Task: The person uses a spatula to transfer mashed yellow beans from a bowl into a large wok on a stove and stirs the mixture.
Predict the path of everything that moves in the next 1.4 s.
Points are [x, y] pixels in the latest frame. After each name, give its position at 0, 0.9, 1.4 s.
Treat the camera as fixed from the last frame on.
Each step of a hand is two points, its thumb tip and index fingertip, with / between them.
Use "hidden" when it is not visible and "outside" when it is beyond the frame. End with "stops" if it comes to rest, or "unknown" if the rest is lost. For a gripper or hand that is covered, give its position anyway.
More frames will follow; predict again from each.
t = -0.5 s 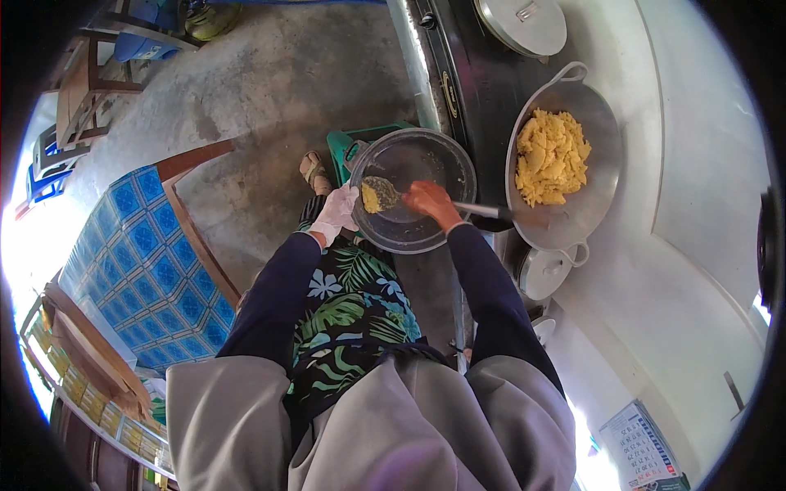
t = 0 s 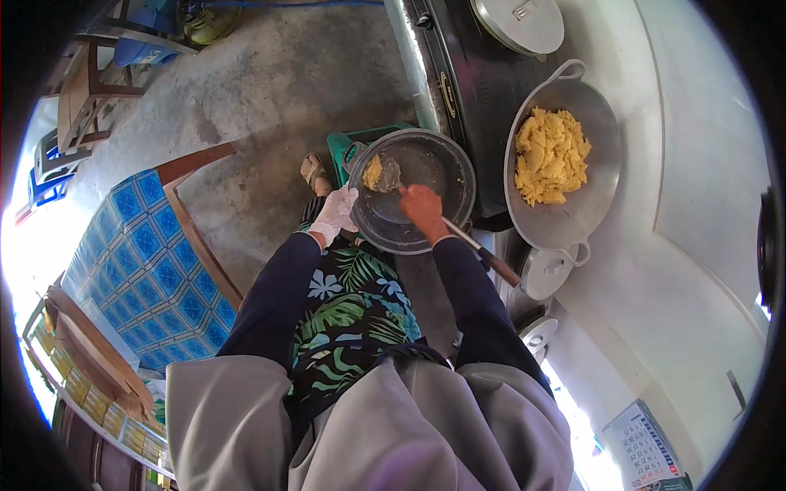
metal spatula with wooden handle: [446, 223] [452, 214] [486, 207]
right hand: [405, 191]/[412, 198] [404, 195]/[411, 199] [441, 200]/[446, 202]

